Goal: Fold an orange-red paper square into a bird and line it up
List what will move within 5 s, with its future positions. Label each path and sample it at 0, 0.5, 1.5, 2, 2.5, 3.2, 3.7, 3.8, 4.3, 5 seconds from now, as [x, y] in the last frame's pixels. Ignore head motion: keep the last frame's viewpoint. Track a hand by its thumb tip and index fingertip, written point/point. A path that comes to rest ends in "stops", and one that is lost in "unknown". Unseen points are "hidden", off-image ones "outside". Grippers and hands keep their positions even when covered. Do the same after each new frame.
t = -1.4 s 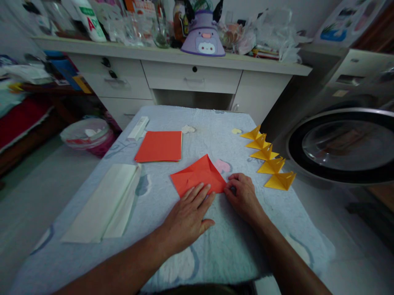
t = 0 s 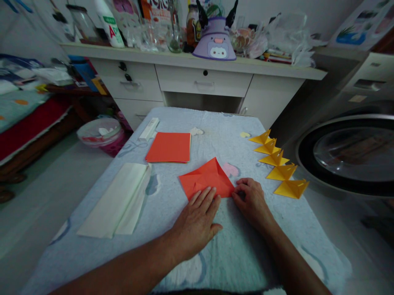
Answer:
left hand: [221, 227]/[220, 198] [226, 227]/[225, 198] [225, 225]/[223, 197] [222, 224]/[221, 196] [224, 227]/[224, 199] [225, 227]/[225, 200] [221, 217]/[222, 203] [221, 216]/[220, 203] [220, 217]/[224, 205] [219, 221]/[229, 210]

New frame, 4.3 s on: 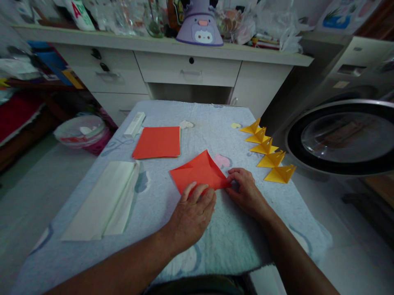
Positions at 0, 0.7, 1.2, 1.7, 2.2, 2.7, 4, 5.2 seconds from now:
left hand: [213, 207]/[217, 196] [212, 211]/[222, 200] [219, 217]/[220, 195] [218, 217]/[219, 192] [216, 215]/[219, 191] [218, 216]/[219, 191] [216, 216]/[215, 187] [216, 215]/[213, 187]
right hand: [228, 188]/[227, 184] [226, 185]/[224, 185] [226, 185]/[224, 185] [225, 184]/[225, 186] [226, 184]/[225, 186] [226, 184]/[226, 186] [227, 183]/[226, 186] [235, 182]/[234, 181]

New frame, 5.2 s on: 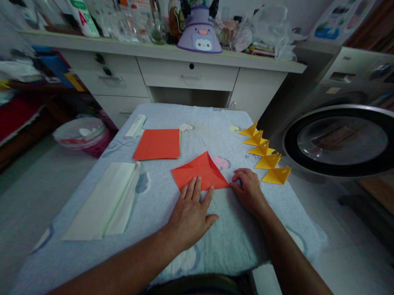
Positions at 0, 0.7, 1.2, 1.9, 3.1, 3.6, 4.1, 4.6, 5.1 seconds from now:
right hand: [233, 183]/[232, 182] [218, 184]/[226, 163] [235, 180]/[237, 161] [227, 193]/[215, 185] [214, 197]/[211, 194] [218, 195]/[213, 188] [229, 192]/[223, 173] [226, 189]/[226, 166] [225, 189]/[220, 174]

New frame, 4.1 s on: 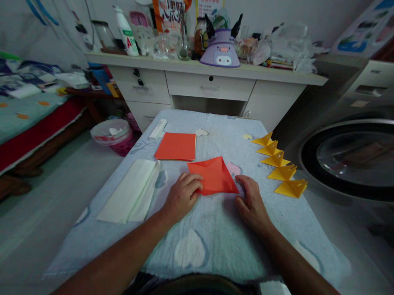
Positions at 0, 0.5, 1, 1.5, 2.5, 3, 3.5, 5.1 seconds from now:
orange-red creased origami paper: [214, 177] [217, 174] [214, 170] [216, 171] [217, 174] [216, 196] [214, 184] [211, 196]
left hand: [194, 190]/[201, 193] [197, 195]/[203, 195] [194, 190]/[200, 188] [193, 177]/[198, 186] [203, 189]/[184, 157] [203, 186]/[196, 163] [189, 182]/[195, 165] unknown
right hand: [239, 198]/[235, 179] [236, 196]/[238, 173] [235, 194]/[232, 179] [238, 191]/[233, 181] [238, 186]/[238, 189] [243, 188]/[243, 189] [238, 192]/[235, 189] [225, 208]/[221, 204]

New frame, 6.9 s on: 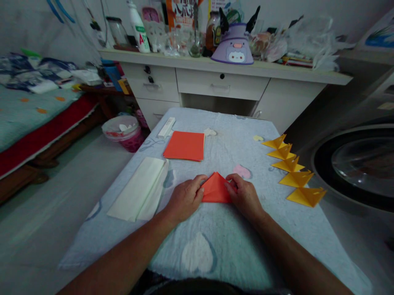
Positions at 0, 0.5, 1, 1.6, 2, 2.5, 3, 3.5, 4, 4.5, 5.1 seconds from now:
orange-red creased origami paper: [216, 189] [214, 190] [216, 189] [221, 198] [223, 202] [223, 202] [222, 202] [222, 201] [222, 202] [222, 202] [219, 183]
left hand: [201, 189]/[208, 180] [208, 191]/[202, 184] [206, 192]/[206, 183] [210, 190]/[210, 194] [211, 194]/[211, 199] [212, 194]/[211, 199] [212, 193]/[211, 199] [211, 191]/[211, 197] [211, 192]/[211, 197] [210, 191]/[210, 198] [209, 175]/[207, 182]
right hand: [227, 184]/[225, 181] [225, 184]/[223, 182] [223, 185]/[222, 177] [226, 189]/[226, 189] [224, 188]/[225, 193] [224, 188]/[225, 194] [224, 188]/[226, 195] [225, 187]/[226, 194] [224, 188]/[226, 194] [224, 188]/[226, 194] [239, 184]/[235, 177]

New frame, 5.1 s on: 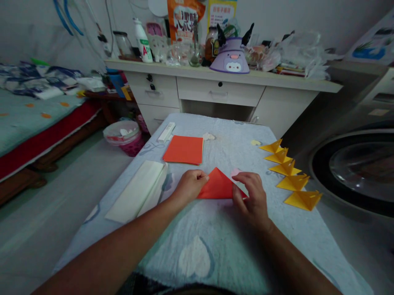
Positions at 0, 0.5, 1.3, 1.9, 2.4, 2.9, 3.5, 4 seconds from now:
orange-red creased origami paper: [217, 186] [213, 184] [212, 184] [212, 183] [210, 186] [209, 186] [210, 186] [214, 184]
left hand: [207, 178]/[205, 186] [204, 177]/[205, 183] [203, 178]/[201, 180] [210, 206]/[213, 196] [192, 217]/[196, 198] [195, 210]/[194, 199] [207, 220]/[207, 201] [206, 220]/[208, 202]
right hand: [236, 187]/[232, 180] [215, 198]/[211, 186] [213, 201]/[209, 187] [215, 199]/[209, 187] [217, 199]/[211, 187] [217, 199]/[210, 187] [218, 200]/[212, 190] [213, 208]/[208, 201]

